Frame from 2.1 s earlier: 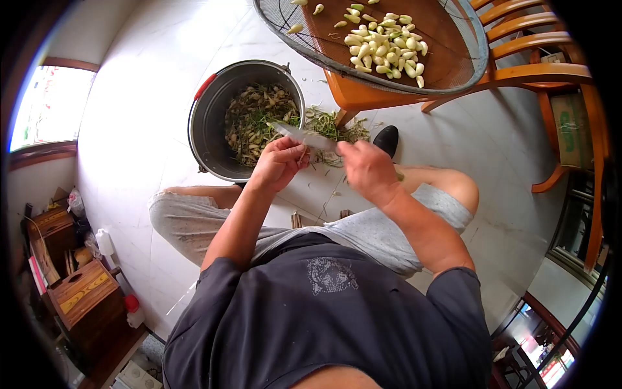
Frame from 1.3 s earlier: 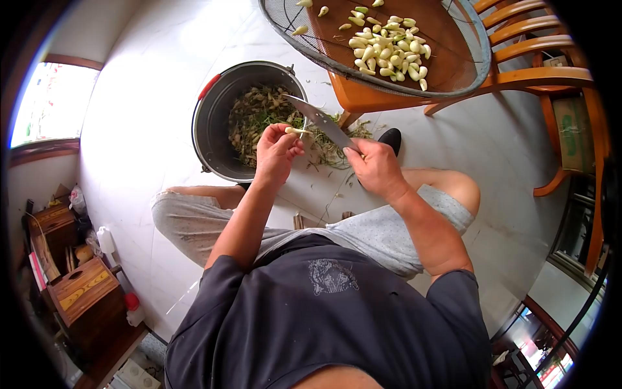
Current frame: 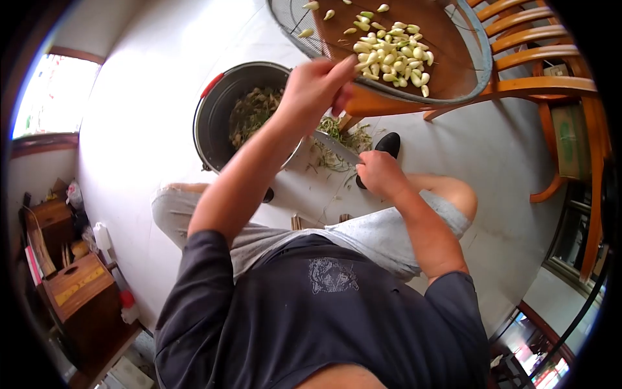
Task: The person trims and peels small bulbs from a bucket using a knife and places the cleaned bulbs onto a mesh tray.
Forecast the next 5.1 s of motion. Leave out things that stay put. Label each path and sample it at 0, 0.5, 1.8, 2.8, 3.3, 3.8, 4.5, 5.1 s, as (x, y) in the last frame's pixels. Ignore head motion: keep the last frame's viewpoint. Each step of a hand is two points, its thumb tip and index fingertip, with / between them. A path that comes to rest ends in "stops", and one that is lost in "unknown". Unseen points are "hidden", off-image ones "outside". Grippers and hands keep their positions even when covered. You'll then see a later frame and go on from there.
large kitchen knife: (345, 153) (350, 149) (322, 153) (341, 134) (331, 143) (352, 145) (353, 142) (342, 141)
small pale bulb: hidden hidden (304, 142) (305, 134) (319, 141) (314, 126) hidden hidden
left hand: (352, 60)/(352, 84) (272, 121)/(272, 119) (312, 149)/(309, 147) (301, 134)/(303, 130) (313, 138)/(312, 139) (307, 126)/(309, 126) (283, 119)/(281, 124) (292, 137)/(288, 136)
right hand: (359, 167)/(363, 168) (366, 165)/(370, 166) (351, 169)/(345, 156) (357, 158)/(356, 154) (352, 163)/(349, 153) (370, 163)/(373, 167) (369, 161)/(373, 162) (361, 158)/(365, 161)

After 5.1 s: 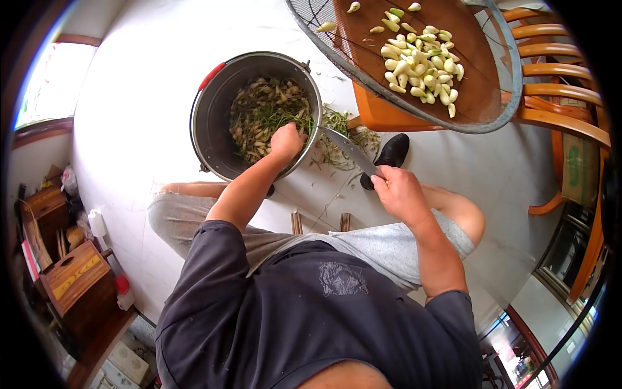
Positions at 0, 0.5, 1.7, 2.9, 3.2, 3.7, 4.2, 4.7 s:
large kitchen knife: (357, 156) (365, 154) (387, 167) (360, 171) (359, 166) (350, 174) (378, 164) (347, 171)
small pale bulb: hidden (276, 120) (335, 170) (333, 152) (340, 158) (342, 159) (344, 160) (333, 150)
left hand: (299, 137)/(294, 135) (281, 125)/(278, 125) (339, 174)/(339, 172) (331, 151)/(334, 148) (341, 159)/(343, 159) (337, 163)/(342, 167) (344, 160)/(345, 159) (338, 164)/(340, 155)
right hand: (377, 177)/(380, 179) (382, 177)/(385, 177) (404, 188)/(405, 192) (376, 191)/(373, 181) (377, 187)/(375, 178) (374, 190)/(373, 182) (389, 183)/(391, 185) (375, 188)/(372, 174)

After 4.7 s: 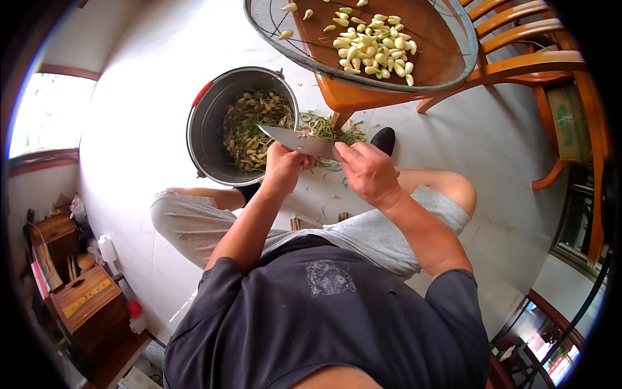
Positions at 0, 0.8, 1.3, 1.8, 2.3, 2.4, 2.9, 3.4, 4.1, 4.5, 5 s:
large kitchen knife: (316, 147) (329, 141) (336, 152) (338, 151) (332, 147) (332, 145) (300, 144) (312, 151) (346, 141) (317, 142) (312, 151)
small pale bulb: (304, 134) (307, 137) (326, 84) hidden hidden hidden hidden hidden hidden hidden hidden
small pale bulb: hidden hidden hidden hidden hidden hidden (287, 134) (297, 140) (303, 144) (305, 140) (308, 138)
left hand: (310, 146)/(312, 138) (308, 142)/(309, 137) (327, 85)/(327, 85) (264, 126)/(263, 131) (277, 138)/(279, 136) (275, 138)/(275, 135) (286, 142)/(284, 141) (304, 153)/(300, 149) (301, 150)/(299, 142) (300, 146)/(302, 140) (306, 146)/(305, 139)
right hand: (346, 160)/(339, 146) (352, 157)/(349, 148) (354, 165)/(357, 167) (357, 166)/(362, 168) (351, 160)/(357, 163) (351, 157)/(356, 160) (331, 158)/(324, 144) (339, 159)/(338, 149) (360, 157)/(363, 161) (344, 159)/(338, 145) (344, 162)/(338, 145)

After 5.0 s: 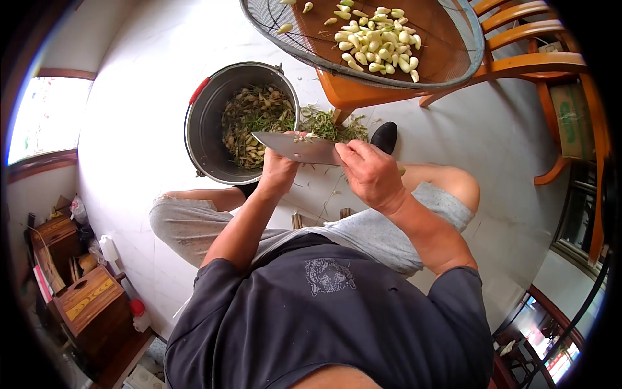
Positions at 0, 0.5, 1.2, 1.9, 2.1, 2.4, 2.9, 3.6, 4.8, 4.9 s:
large kitchen knife: (315, 151) (314, 154) (348, 137) (314, 151) (314, 151) (314, 154) (314, 151) (342, 128) (324, 140) (324, 140)
left hand: (307, 145)/(307, 137) (303, 152)/(306, 141) (310, 149)/(315, 147) (305, 147)/(304, 134) (305, 147)/(305, 135) (308, 149)/(306, 136) (308, 154)/(307, 138) (306, 148)/(315, 141) (304, 139)/(302, 139) (304, 139)/(301, 138)
right hand: (348, 162)/(342, 145) (347, 161)/(342, 147) (365, 153)/(365, 148) (346, 159)/(341, 144) (346, 159)/(341, 145) (345, 162)/(341, 148) (345, 161)/(341, 146) (360, 147)/(359, 143) (347, 157)/(344, 148) (347, 157)/(345, 149)

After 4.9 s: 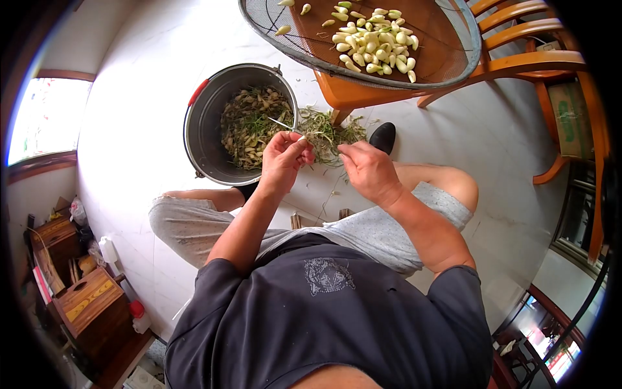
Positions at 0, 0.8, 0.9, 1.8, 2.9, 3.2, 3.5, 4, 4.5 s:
large kitchen knife: (322, 140) (341, 146) (340, 145) (326, 141) (327, 141) (323, 136) (324, 135) (316, 152) (313, 155)
small pale bulb: (301, 139) (336, 73) hidden hidden hidden hidden hidden hidden hidden
small pale bulb: hidden hidden hidden hidden (246, 122) (229, 118) (269, 124) (310, 137) (306, 140)
left hand: (302, 140)/(299, 138) (324, 63)/(337, 66) (331, 9)/(341, 19) (247, 124)/(247, 121) (251, 126)/(245, 122) (234, 123)/(224, 114) (266, 125)/(273, 121) (308, 144)/(315, 139) (306, 145)/(312, 141)
right hand: (345, 157)/(342, 149) (356, 160)/(361, 163) (358, 159)/(364, 163) (346, 156)/(350, 155) (347, 156)/(350, 155) (346, 154)/(347, 151) (347, 156)/(341, 142) (353, 162)/(346, 147) (348, 163)/(342, 148)

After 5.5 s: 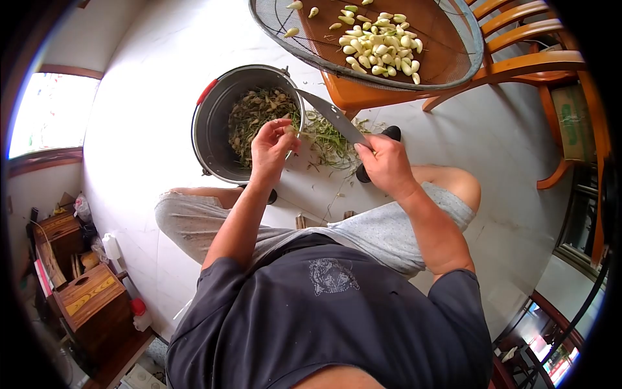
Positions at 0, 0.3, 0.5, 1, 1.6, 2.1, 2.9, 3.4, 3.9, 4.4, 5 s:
large kitchen knife: (343, 124) (334, 141) (330, 142) (328, 142) (341, 152) (338, 155) (330, 142) (310, 144) (317, 149) (346, 137) (333, 131)
small pale bulb: (290, 130) (306, 139) (308, 141) (308, 142) (292, 114) hidden hidden hidden hidden hidden hidden
small pale bulb: hidden hidden hidden hidden hidden hidden (259, 118) (297, 135) (308, 136) (313, 142) (297, 136)
left hand: (294, 134)/(290, 124) (308, 142)/(303, 137) (311, 142)/(305, 141) (312, 143)/(306, 140) (295, 116)/(291, 111) (269, 82)/(269, 85) (262, 121)/(261, 115) (307, 149)/(310, 147) (314, 148)/(317, 146) (310, 144)/(312, 142) (297, 137)/(293, 132)
right hand: (360, 147)/(358, 141) (352, 156)/(349, 149) (350, 157)/(346, 149) (349, 158)/(347, 150) (360, 166)/(363, 167) (357, 167)/(363, 169) (348, 157)/(349, 153) (344, 157)/(335, 143) (348, 159)/(342, 145) (363, 154)/(362, 151) (350, 151)/(350, 146)

